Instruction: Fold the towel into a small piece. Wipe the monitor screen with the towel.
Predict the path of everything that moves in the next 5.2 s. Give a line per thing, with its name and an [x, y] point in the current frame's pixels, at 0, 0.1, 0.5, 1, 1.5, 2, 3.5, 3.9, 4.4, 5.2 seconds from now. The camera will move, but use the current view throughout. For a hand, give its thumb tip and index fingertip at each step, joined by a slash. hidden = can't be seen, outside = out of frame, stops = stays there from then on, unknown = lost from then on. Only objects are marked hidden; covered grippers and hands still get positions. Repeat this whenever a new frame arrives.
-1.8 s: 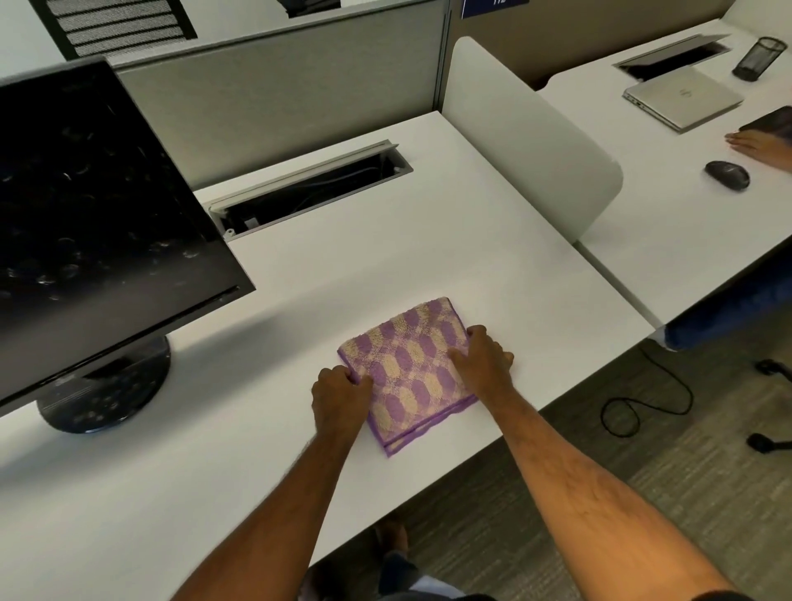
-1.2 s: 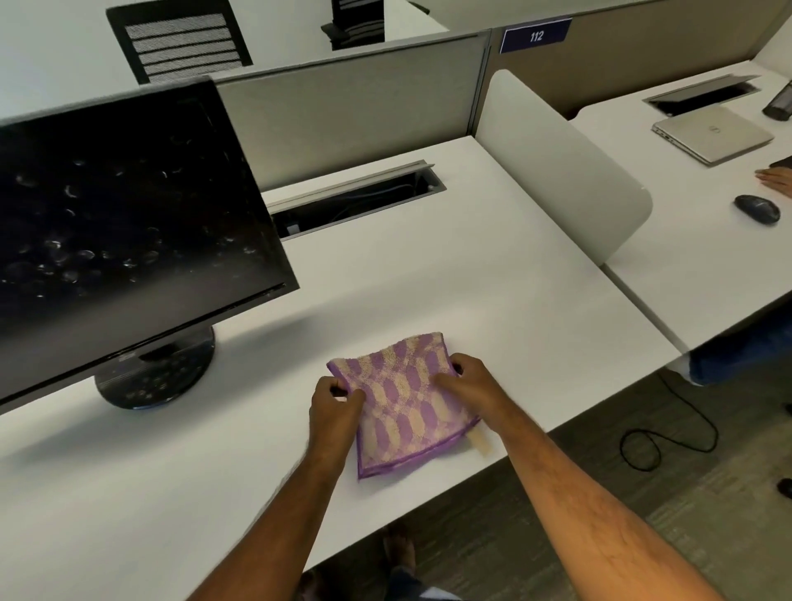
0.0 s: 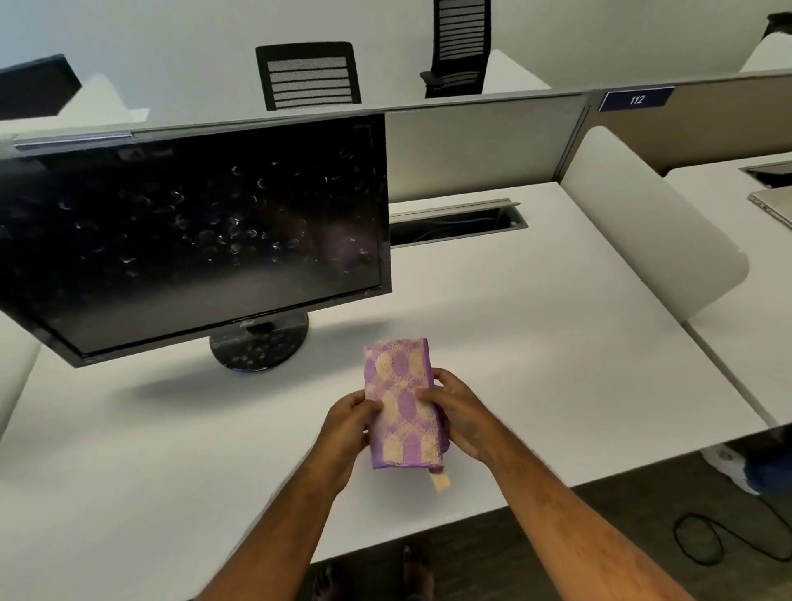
purple and beige patterned towel: [403, 404] [398, 406] [381, 399] [376, 412] [342, 397] [246, 377] outside outside outside outside
left hand: [379, 399]/[382, 397] [374, 400]/[375, 398] [358, 408]/[359, 394] [335, 394]/[349, 387] [316, 385]/[313, 369] [223, 363]/[217, 342] outside outside outside outside
right hand: [412, 390]/[414, 378] [407, 394]/[408, 378] [397, 396]/[391, 367] [408, 397]/[398, 405] [381, 343]/[361, 343] [254, 377]/[258, 347] outside outside outside [1, 164]/outside

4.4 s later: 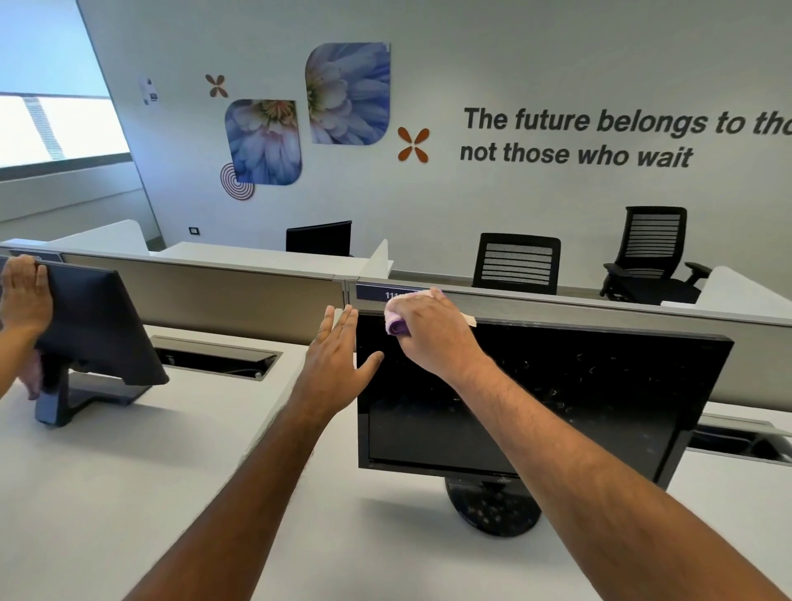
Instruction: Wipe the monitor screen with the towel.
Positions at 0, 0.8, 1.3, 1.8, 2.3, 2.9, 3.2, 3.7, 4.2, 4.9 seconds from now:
purple and beige patterned towel: [411, 310] [461, 314] [450, 311] [517, 316] [494, 314] [548, 319] [563, 317] [625, 325] [668, 329] [663, 331]
left hand: [380, 348]/[351, 307] [376, 351]/[354, 305] [440, 350]/[416, 304] [443, 351]/[416, 304] [477, 347]/[452, 305] [513, 344]/[490, 307] [506, 342]/[494, 309] [525, 342]/[510, 310] [541, 343]/[532, 310] [583, 346]/[574, 313]
right hand: [401, 327]/[392, 314] [458, 329]/[441, 325] [434, 330]/[423, 307] [509, 336]/[495, 320] [483, 332]/[469, 320] [524, 334]/[514, 325] [548, 333]/[532, 326] [595, 341]/[581, 333] [645, 348]/[632, 332] [634, 354]/[630, 324]

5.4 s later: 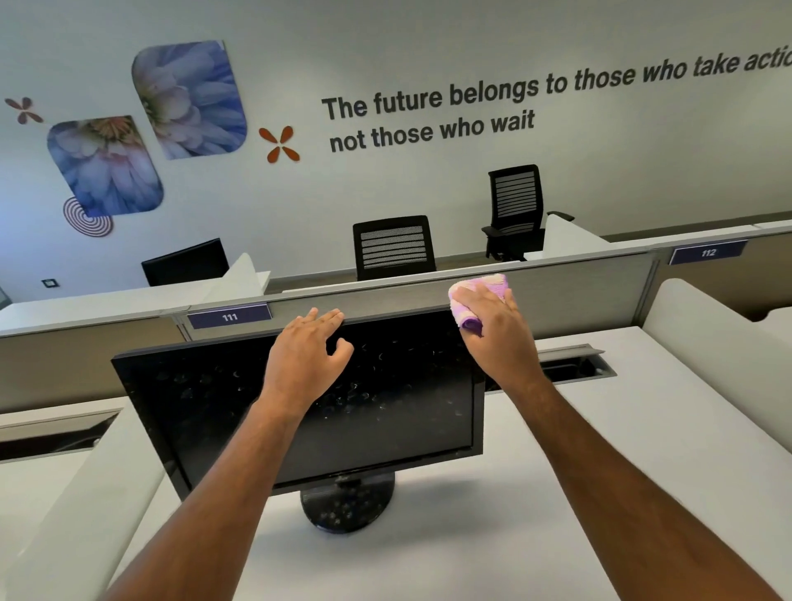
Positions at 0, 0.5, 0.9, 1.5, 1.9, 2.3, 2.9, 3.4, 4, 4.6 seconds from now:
purple and beige patterned towel: [478, 300] [482, 329] [481, 329] [486, 303] [485, 319] [485, 351] [468, 356] [460, 369] [462, 363] [463, 351]
right hand: [462, 327]/[461, 289] [467, 362]/[476, 321] [462, 357]/[475, 314] [471, 313]/[467, 294] [484, 327]/[484, 292] [474, 367]/[493, 326] [454, 386]/[459, 347] [449, 399]/[447, 363] [455, 393]/[451, 358] [456, 381]/[455, 339]

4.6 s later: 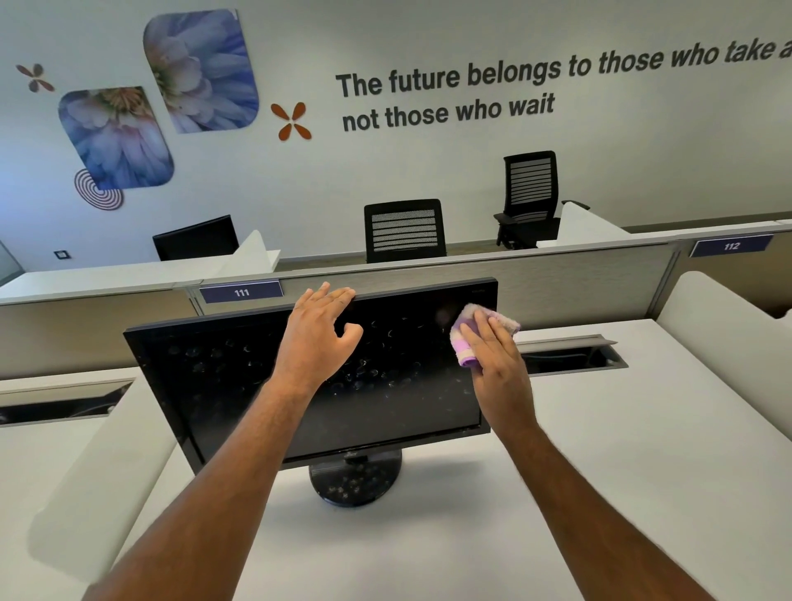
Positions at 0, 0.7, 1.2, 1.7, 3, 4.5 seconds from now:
purple and beige patterned towel: [479, 333] [445, 329] [430, 338] [413, 342] [368, 329] [314, 337]
left hand: [351, 321]/[349, 288] [360, 311]/[349, 286] [359, 310]/[348, 286] [359, 309]/[349, 287] [252, 335]/[250, 303] [200, 342]/[209, 307]
right hand: [470, 363]/[472, 321] [448, 360]/[430, 320] [437, 362]/[413, 324] [421, 372]/[393, 332] [373, 353]/[349, 317] [324, 365]/[301, 327]

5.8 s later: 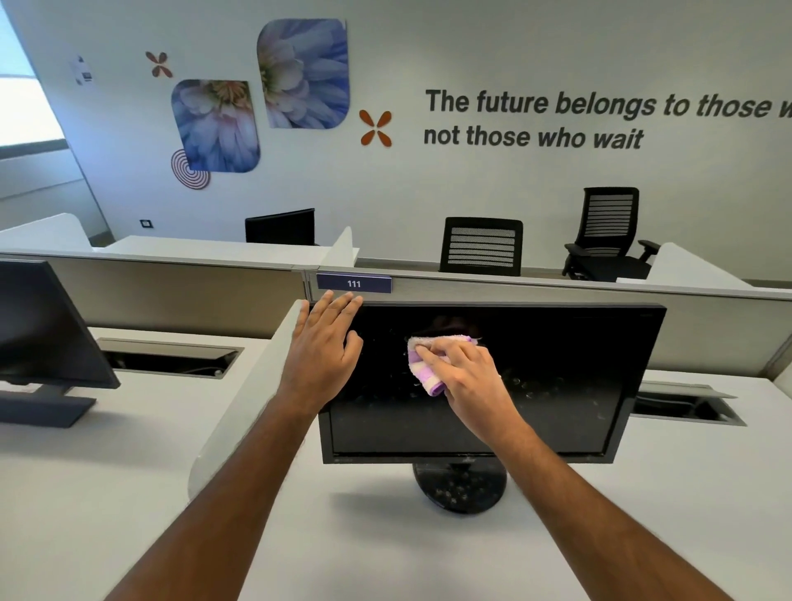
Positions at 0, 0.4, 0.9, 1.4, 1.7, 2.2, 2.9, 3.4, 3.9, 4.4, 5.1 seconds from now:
purple and beige patterned towel: [437, 359] [417, 358] [412, 345] [394, 341] [387, 366] [364, 361] [361, 375] [363, 388] [361, 394] [385, 391] [439, 370]
left hand: [350, 330]/[356, 296] [347, 331]/[353, 297] [351, 328]/[358, 296] [346, 321]/[353, 297] [315, 322]/[326, 298] [291, 329]/[306, 305] [292, 340]/[308, 317] [298, 346]/[309, 321] [298, 348]/[310, 323] [300, 348]/[309, 322] [306, 351]/[310, 324]
right hand: [442, 382]/[428, 343] [424, 380]/[405, 341] [416, 369]/[397, 327] [402, 358]/[384, 318] [395, 389]/[376, 344] [371, 386]/[354, 343] [370, 399]/[349, 355] [373, 419]/[350, 377] [368, 425]/[348, 386] [393, 422]/[369, 381] [438, 394]/[425, 359]

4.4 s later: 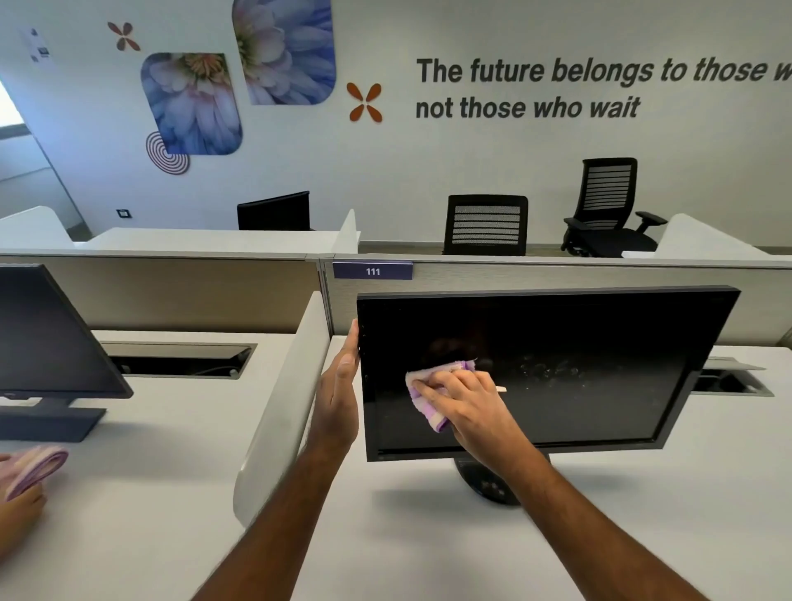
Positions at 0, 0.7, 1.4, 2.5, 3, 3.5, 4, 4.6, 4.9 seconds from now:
purple and beige patterned towel: [437, 389] [496, 365] [510, 372] [575, 378] [600, 373] [638, 373] [667, 363] [677, 364] [666, 399]
left hand: [352, 351]/[356, 321] [361, 355]/[357, 324] [370, 322]/[354, 290] [552, 296]/[522, 279] [604, 295]/[572, 276] [605, 296]/[571, 278] [601, 300]/[571, 281] stops
right hand: [446, 421]/[421, 380] [495, 390]/[482, 354] [516, 397]/[496, 369] [582, 403]/[569, 375] [600, 402]/[591, 369] [640, 398]/[633, 371] [666, 391]/[659, 363] [677, 389]/[669, 364] [664, 416]/[659, 393]

